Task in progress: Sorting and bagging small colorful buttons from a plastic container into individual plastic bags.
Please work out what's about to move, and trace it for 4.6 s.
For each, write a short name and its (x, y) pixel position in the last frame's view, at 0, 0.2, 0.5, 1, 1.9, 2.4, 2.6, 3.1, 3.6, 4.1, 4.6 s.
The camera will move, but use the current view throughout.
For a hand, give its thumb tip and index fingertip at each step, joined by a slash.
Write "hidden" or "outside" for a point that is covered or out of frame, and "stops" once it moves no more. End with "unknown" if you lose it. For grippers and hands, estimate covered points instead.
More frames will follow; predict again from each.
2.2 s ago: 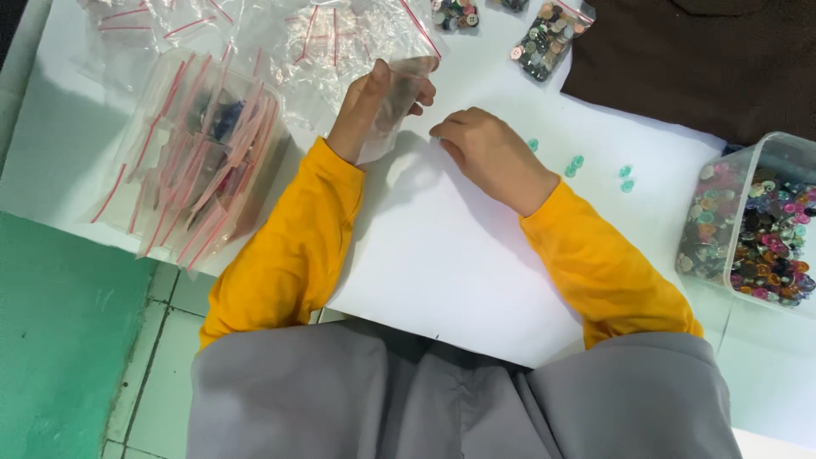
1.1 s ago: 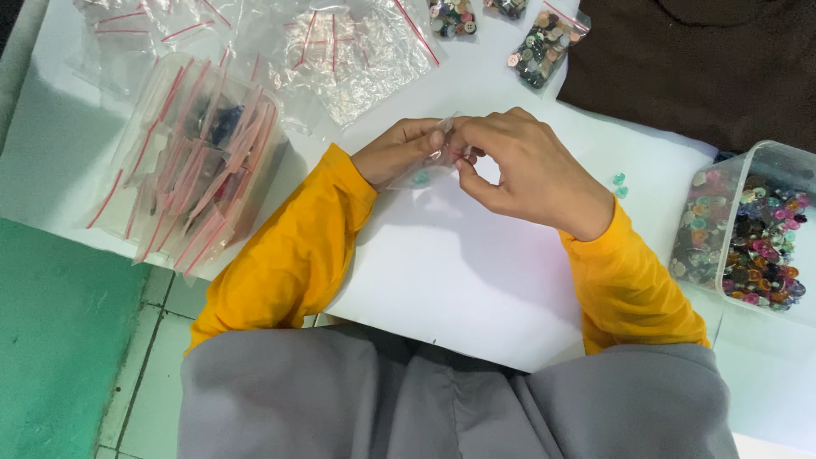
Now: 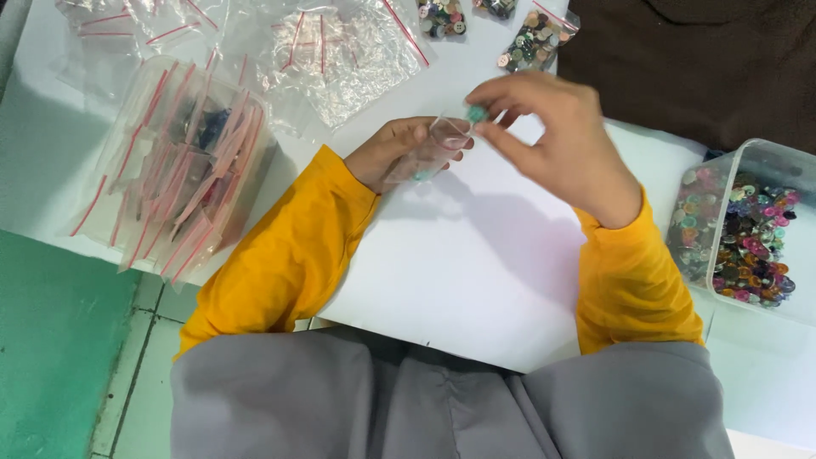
small clear zip bag with red seal: (431, 150) (432, 152) (415, 135) (507, 176) (522, 153) (528, 162) (512, 139) (535, 165) (521, 145) (570, 124) (573, 114)
small bunch of teal buttons: (477, 113) (420, 173) hidden hidden hidden hidden hidden hidden hidden hidden hidden
small bunch of teal buttons: hidden hidden (513, 153) (587, 143) hidden hidden hidden hidden hidden hidden hidden
small bunch of teal buttons: (568, 174) (568, 174) (568, 174) (568, 174) (589, 160) hidden hidden hidden hidden hidden hidden
small bunch of teal buttons: (616, 182) (616, 182) (616, 182) (616, 182) (616, 182) (616, 182) (613, 177) (613, 142) hidden hidden hidden
left hand: (423, 131)/(464, 130) (424, 133)/(465, 130) (401, 89)/(449, 100) (507, 137)/(543, 154) (521, 113)/(552, 125) (536, 141)/(560, 137) (502, 96)/(536, 103) (547, 154)/(568, 142) (508, 100)/(556, 114) (552, 160)/(556, 137) (552, 152)/(553, 124)
right hand: (475, 123)/(475, 106) (473, 128)/(465, 104) (513, 160)/(506, 136) (589, 153)/(592, 132) (583, 165)/(582, 157) (623, 147)/(620, 128) (619, 192)/(629, 170) (611, 146)/(618, 128) (575, 141)/(589, 114) (563, 143)/(564, 150) (559, 152)/(563, 142)

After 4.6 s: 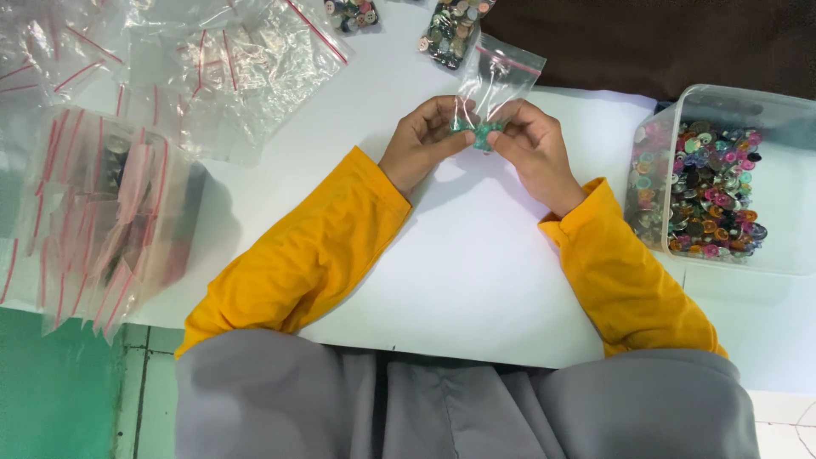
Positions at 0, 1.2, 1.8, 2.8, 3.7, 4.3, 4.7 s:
small clear zip bag with red seal: (492, 92) (501, 107) (512, 98) (509, 105) (484, 98) (480, 96) (485, 101)
left hand: (477, 136)/(475, 106) (477, 151)/(471, 122) (477, 139)/(482, 127) (472, 152)/(479, 130) (472, 140)/(475, 134) (478, 131)/(483, 122) (476, 129)/(480, 121)
right hand: (488, 133)/(490, 123) (486, 140)/(488, 124) (494, 136)/(507, 111) (494, 135)/(501, 109) (500, 131)/(503, 106) (502, 125)/(499, 112) (494, 127)/(495, 120)

